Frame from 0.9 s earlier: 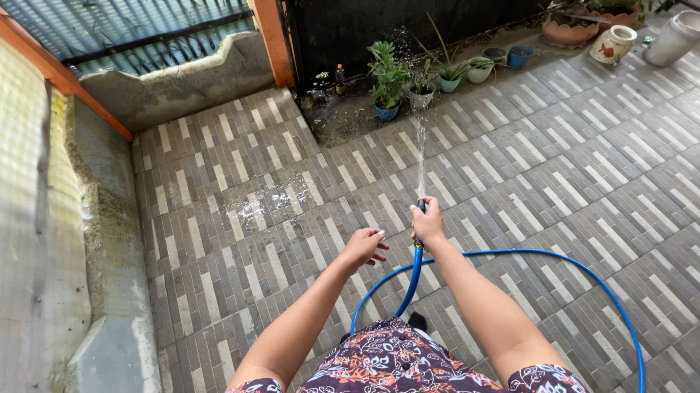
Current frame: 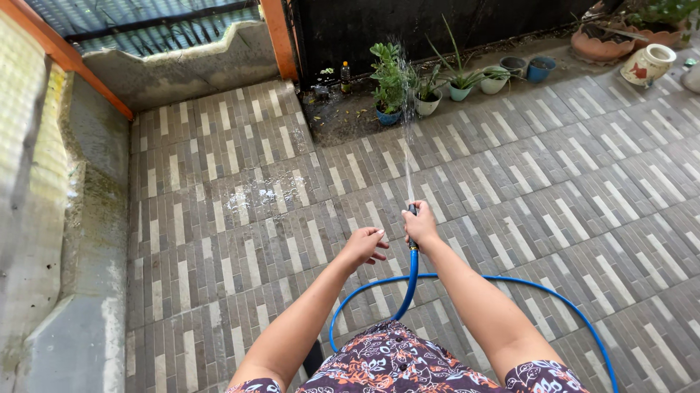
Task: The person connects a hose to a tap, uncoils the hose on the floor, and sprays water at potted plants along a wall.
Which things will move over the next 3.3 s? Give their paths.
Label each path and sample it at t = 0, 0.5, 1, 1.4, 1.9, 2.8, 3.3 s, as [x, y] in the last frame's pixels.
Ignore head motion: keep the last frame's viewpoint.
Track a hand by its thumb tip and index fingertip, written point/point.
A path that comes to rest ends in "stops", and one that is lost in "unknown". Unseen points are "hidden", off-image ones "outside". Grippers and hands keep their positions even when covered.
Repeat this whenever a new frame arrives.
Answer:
blue garden hose with nozzle: [415, 264] [421, 254] [427, 268] [432, 275] [465, 267] [488, 261] [482, 258]
left hand: [381, 231]/[385, 234] [389, 229]/[391, 232] [390, 233]/[393, 236] [395, 239]/[397, 242] [426, 233]/[428, 236] [456, 226]/[456, 230] [444, 225]/[445, 228]
right hand: [402, 210]/[410, 203] [419, 201]/[427, 196] [432, 220]/[440, 217] [441, 226]/[448, 224] [475, 217]/[482, 216] [487, 210]/[493, 207] [477, 200]/[481, 197]

